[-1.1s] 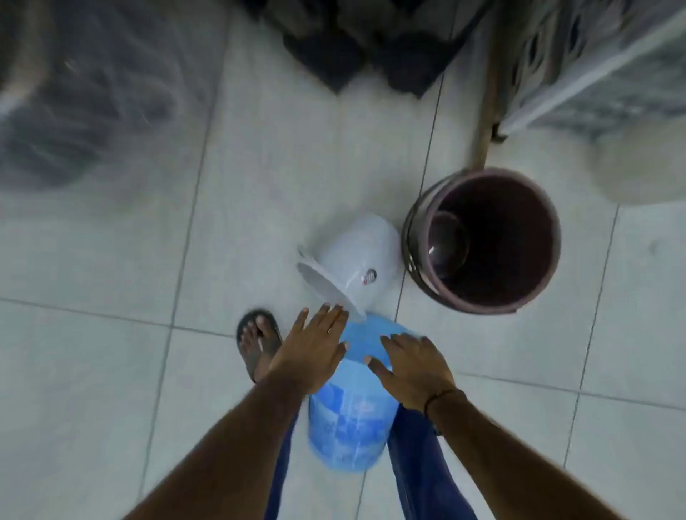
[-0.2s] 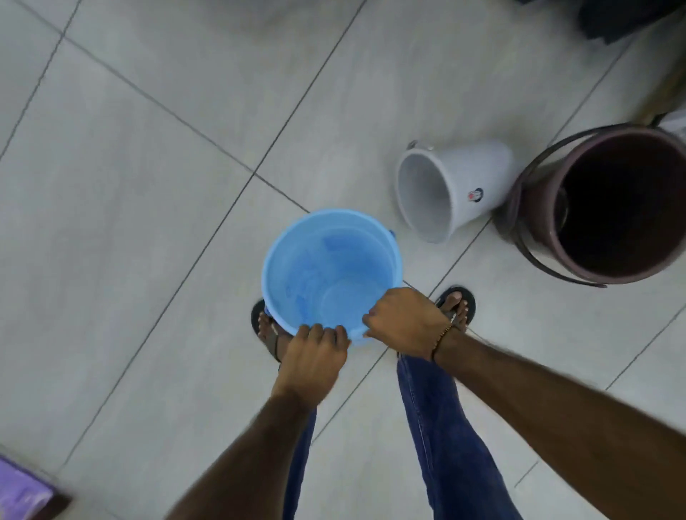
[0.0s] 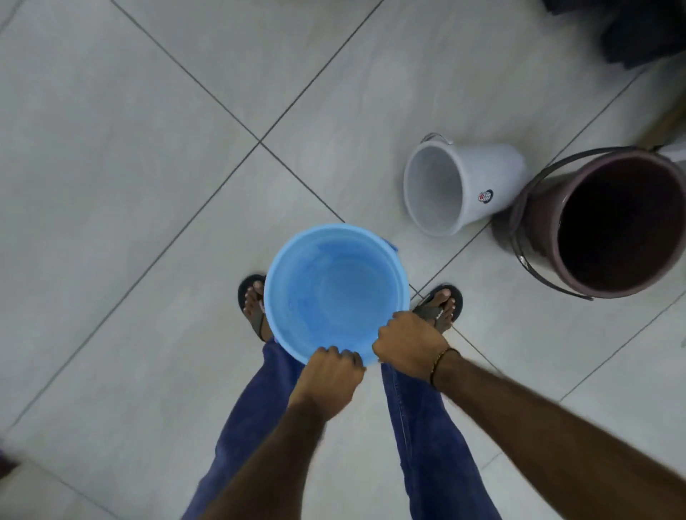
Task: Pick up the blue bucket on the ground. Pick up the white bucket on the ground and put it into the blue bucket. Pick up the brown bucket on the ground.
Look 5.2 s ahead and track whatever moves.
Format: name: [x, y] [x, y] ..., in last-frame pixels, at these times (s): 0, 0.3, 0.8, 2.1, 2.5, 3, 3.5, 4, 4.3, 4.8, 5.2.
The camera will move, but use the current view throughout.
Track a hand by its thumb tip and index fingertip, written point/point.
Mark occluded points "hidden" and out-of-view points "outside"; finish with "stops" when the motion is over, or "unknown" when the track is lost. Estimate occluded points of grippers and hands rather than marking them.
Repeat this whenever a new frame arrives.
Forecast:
blue plastic bucket: [337, 294] [343, 306] [341, 315] [341, 315] [341, 315] [341, 315] [341, 315] [346, 305] [400, 288] outside [675, 227]
white plastic bucket: [463, 185] [463, 185] [463, 185] [423, 177] [466, 154] [355, 320] [341, 336] [348, 321] [414, 315] outside outside
left hand: [338, 396]/[337, 391] [340, 385]/[347, 387] [469, 262]/[458, 254] [400, 232]/[404, 222] [450, 233]/[437, 231] [358, 451]/[359, 431] [313, 371]/[298, 363] [295, 328]/[279, 328] [330, 308]/[306, 309] outside [666, 198]/[623, 184]
right hand: [406, 355]/[406, 364] [397, 357]/[391, 361] [487, 230]/[470, 223] [474, 216]/[467, 223] [558, 209]/[544, 225] [474, 374]/[473, 391] [384, 350]/[382, 338] [404, 313]/[412, 304] [489, 315]/[500, 303] outside outside

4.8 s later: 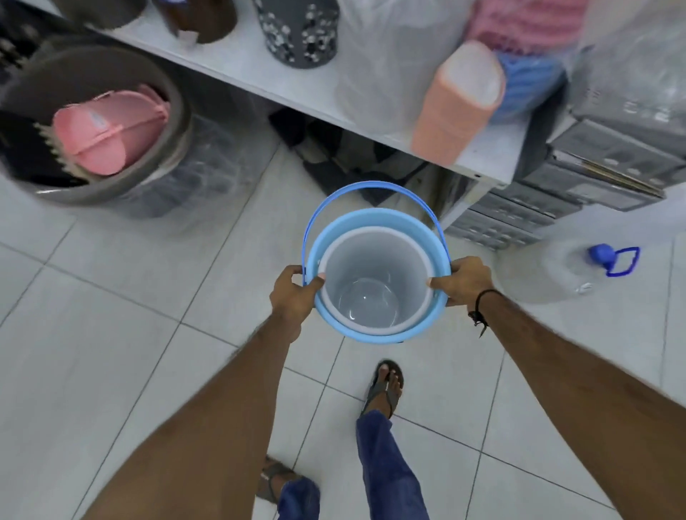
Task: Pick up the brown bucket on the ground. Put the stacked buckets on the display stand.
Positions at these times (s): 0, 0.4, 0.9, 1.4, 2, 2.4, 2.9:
blue plastic bucket: [376, 276] [399, 286] [391, 306] [334, 246] outside outside outside
white plastic bucket: [375, 281] [401, 285] [393, 305] [333, 243] outside outside outside
brown plastic bucket: hidden hidden hidden [338, 323] outside outside outside
left hand: [330, 273]/[316, 275] [364, 279]/[350, 279] [367, 309]/[352, 309] [286, 234]/[271, 257] outside outside outside
right hand: [426, 285]/[440, 282] [437, 292]/[444, 287] [421, 303]/[435, 301] [373, 231]/[391, 231] outside outside outside

